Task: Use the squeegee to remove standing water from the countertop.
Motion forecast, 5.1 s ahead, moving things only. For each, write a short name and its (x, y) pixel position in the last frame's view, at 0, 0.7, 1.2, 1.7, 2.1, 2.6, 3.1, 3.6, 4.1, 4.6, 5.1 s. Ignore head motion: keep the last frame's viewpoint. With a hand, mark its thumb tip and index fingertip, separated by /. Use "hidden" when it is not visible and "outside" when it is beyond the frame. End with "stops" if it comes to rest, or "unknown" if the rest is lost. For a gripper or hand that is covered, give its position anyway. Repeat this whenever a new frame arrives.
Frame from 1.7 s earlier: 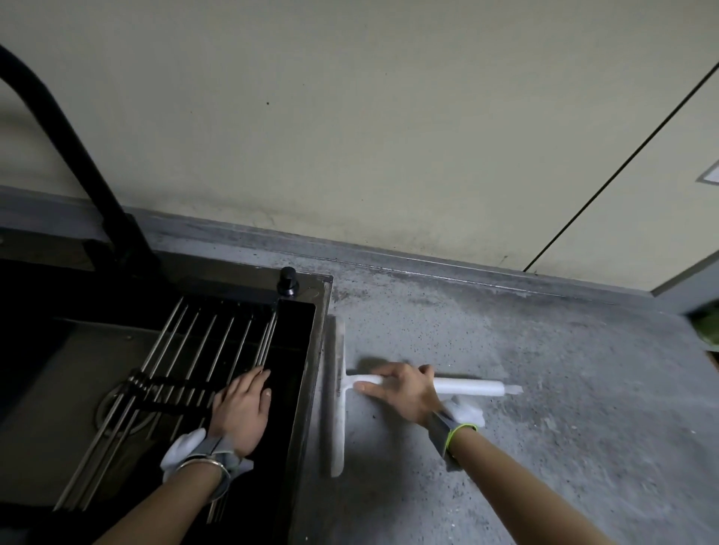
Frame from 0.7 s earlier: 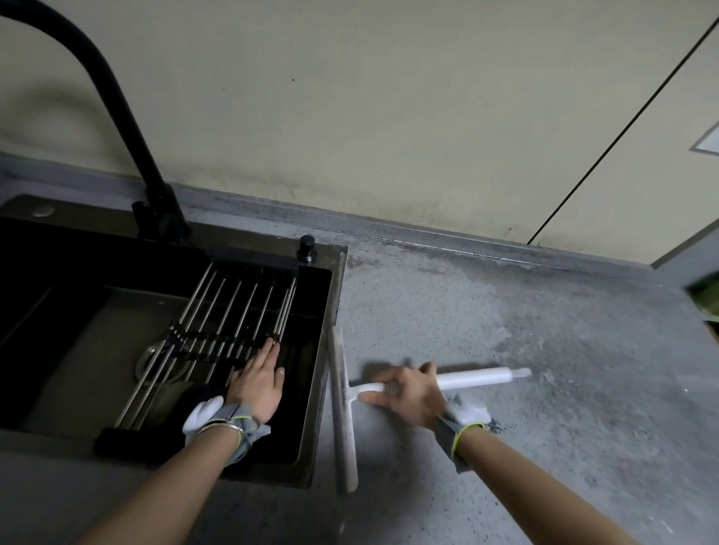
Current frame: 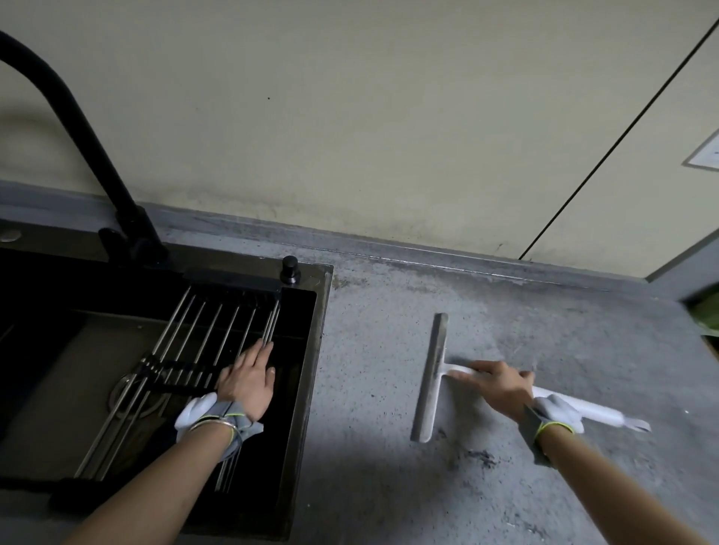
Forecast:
white squeegee: (494, 380) (401, 357) (462, 340) (386, 341) (495, 323) (442, 315) (389, 306) (461, 310) (416, 313) (436, 313) (479, 377)
left hand: (271, 362)/(270, 335) (276, 362)/(276, 335) (282, 350)/(277, 321) (280, 343)/(274, 313) (278, 336)/(272, 302) (282, 334)/(269, 303) (284, 335)/(271, 306) (280, 354)/(269, 325) (273, 368)/(263, 338) (266, 372)/(267, 335) (254, 413)/(255, 374)
right hand: (452, 361)/(456, 369) (363, 355)/(367, 352) (425, 326)/(425, 326) (348, 340)/(354, 341) (456, 303)/(459, 313) (409, 296)/(414, 297) (353, 301)/(360, 309) (424, 300)/(422, 299) (385, 302)/(388, 305) (398, 304)/(403, 304) (440, 366)/(444, 365)

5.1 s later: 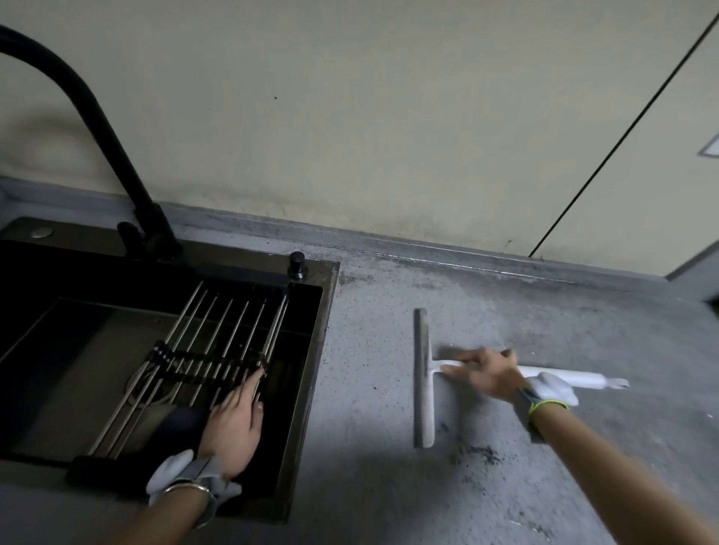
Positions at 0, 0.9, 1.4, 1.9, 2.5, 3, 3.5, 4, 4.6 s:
white squeegee: (483, 370) (500, 459) (405, 457) (550, 426) outside outside (643, 340) (553, 315) (453, 305)
left hand: (259, 399)/(261, 362) (239, 417)/(237, 380) (253, 410)/(248, 381) (332, 385)/(322, 353) (479, 349)/(472, 325) (469, 352)/(461, 333) (453, 346)/(446, 326) (369, 338)/(366, 317) (291, 340)/(280, 321)
right hand: (443, 358)/(448, 358) (445, 434)/(438, 425) (360, 447)/(363, 428) (497, 403)/(490, 400) outside outside/(714, 363) (612, 323)/(602, 333) (520, 305)/(520, 310) (417, 299)/(423, 310)

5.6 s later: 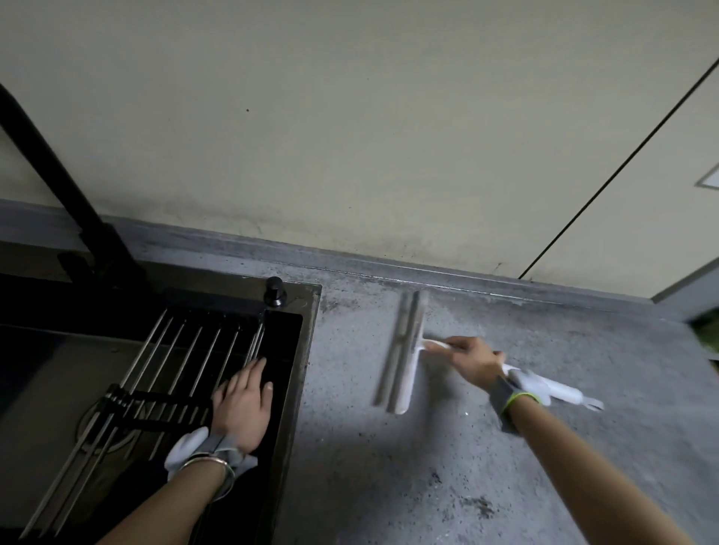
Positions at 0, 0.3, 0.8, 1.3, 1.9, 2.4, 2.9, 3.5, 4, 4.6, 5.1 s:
white squeegee: (466, 357) (516, 371) (402, 340) (368, 327) (395, 326) (376, 328) (375, 408) outside outside (443, 399) (431, 328)
left hand: (264, 379)/(259, 353) (275, 367)/(272, 341) (245, 380)/(242, 356) (252, 365)/(251, 342) (322, 351)/(331, 328) (310, 339)/(320, 320) (293, 361)/(300, 335) (266, 492)/(279, 447) (271, 486)/(284, 447) (324, 366)/(331, 342) (324, 366)/(329, 338)
right hand: (419, 336)/(420, 345) (474, 343)/(479, 364) (364, 324)/(375, 329) (333, 301)/(340, 316) (391, 306)/(396, 312) (370, 295)/(373, 298) (370, 376)/(374, 360) outside outside (431, 371)/(439, 365) (424, 306)/(428, 301)

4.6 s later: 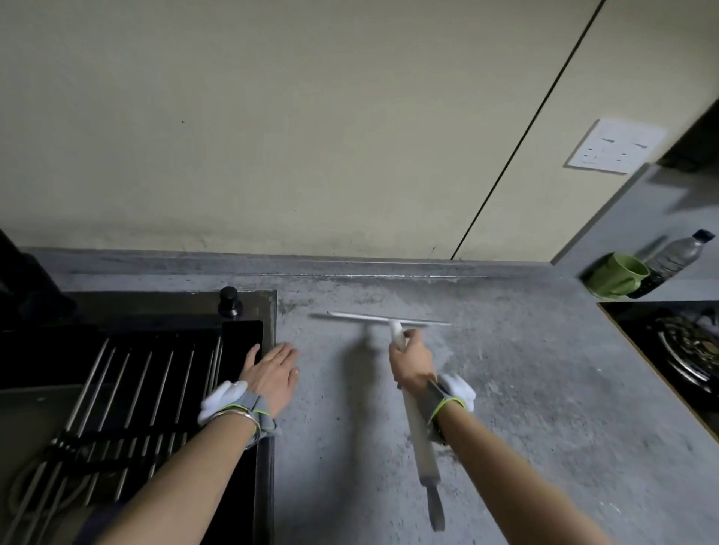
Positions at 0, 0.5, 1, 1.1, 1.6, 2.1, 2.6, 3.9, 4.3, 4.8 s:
white squeegee: (408, 370) (388, 313) (392, 309) (392, 313) (412, 388) (458, 522) (489, 518) (429, 306) (453, 366) (513, 507)
left hand: (295, 363)/(297, 341) (294, 364)/(295, 338) (295, 367)/(296, 342) (295, 365)/(295, 342) (294, 369)/(297, 347) (312, 381)/(291, 348) (349, 380)/(327, 346) (362, 396)/(333, 344) (364, 404)/(334, 350) (363, 397)/(331, 345)
right hand: (394, 347)/(400, 342) (379, 293)/(381, 289) (379, 275)/(377, 291) (379, 278)/(379, 294) (399, 359)/(401, 354) (438, 485)/(437, 460) (466, 491)/(462, 460) (420, 281)/(415, 286) (442, 337)/(440, 328) (493, 476)/(485, 438)

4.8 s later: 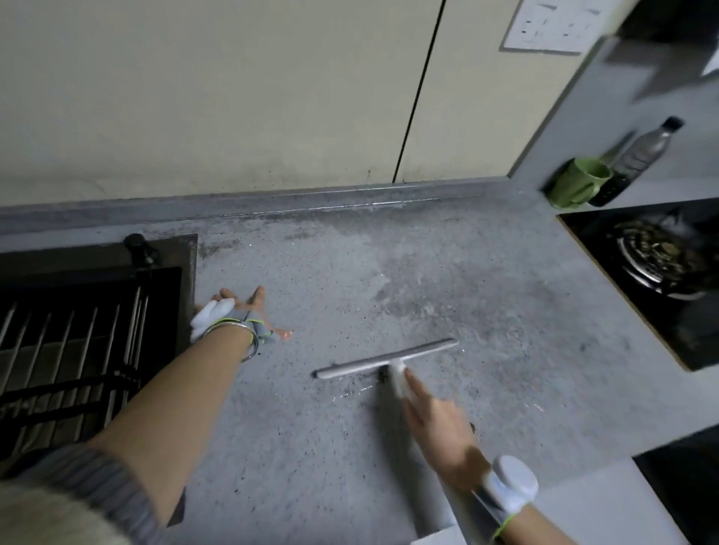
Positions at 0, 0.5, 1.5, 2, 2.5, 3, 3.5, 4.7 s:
white squeegee: (421, 416) (475, 381) (411, 232) (435, 276) (481, 383) (521, 415) (523, 298) (490, 279)
left hand: (288, 330)/(256, 284) (355, 316)/(312, 280) (360, 327)/(313, 281) (361, 329)/(317, 281) (350, 310)/(313, 283) (395, 302)/(364, 270) (414, 304)/(369, 267) (415, 302)/(371, 268)
right hand: (402, 390)/(402, 356) (456, 362)/(455, 335) (402, 209)/(400, 206) (421, 255)/(418, 238) (462, 362)/(457, 329) (503, 401)/(497, 366) (511, 280)/(504, 262) (477, 262)/(473, 241)

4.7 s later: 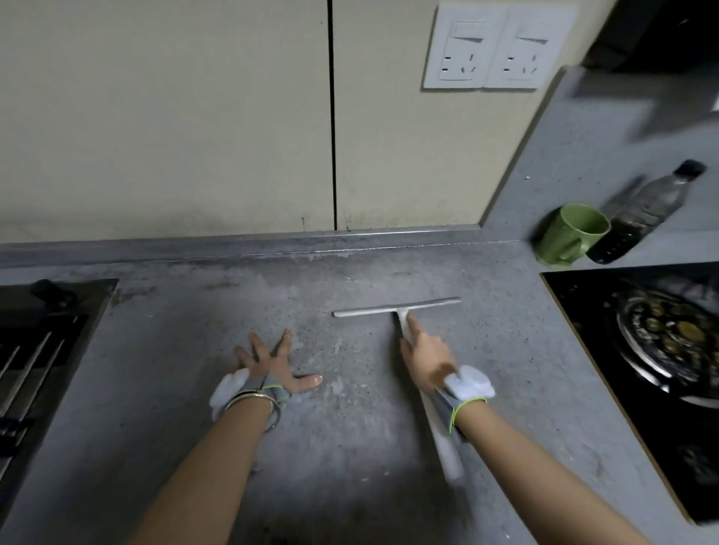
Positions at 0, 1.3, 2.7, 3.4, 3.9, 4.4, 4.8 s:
white squeegee: (418, 356) (490, 358) (529, 434) (564, 383) (496, 280) (525, 338) (555, 416)
left hand: (320, 376)/(285, 328) (367, 347)/(357, 317) (372, 343)/(371, 317) (397, 343)/(388, 317) (390, 353)/(378, 322) (394, 349)/(381, 321) (393, 379)/(391, 350)
right hand: (401, 335)/(407, 305) (475, 332)/(478, 311) (510, 413)/(509, 376) (544, 367)/(536, 340) (483, 260)/(482, 253) (511, 320)/(509, 300) (537, 396)/(536, 368)

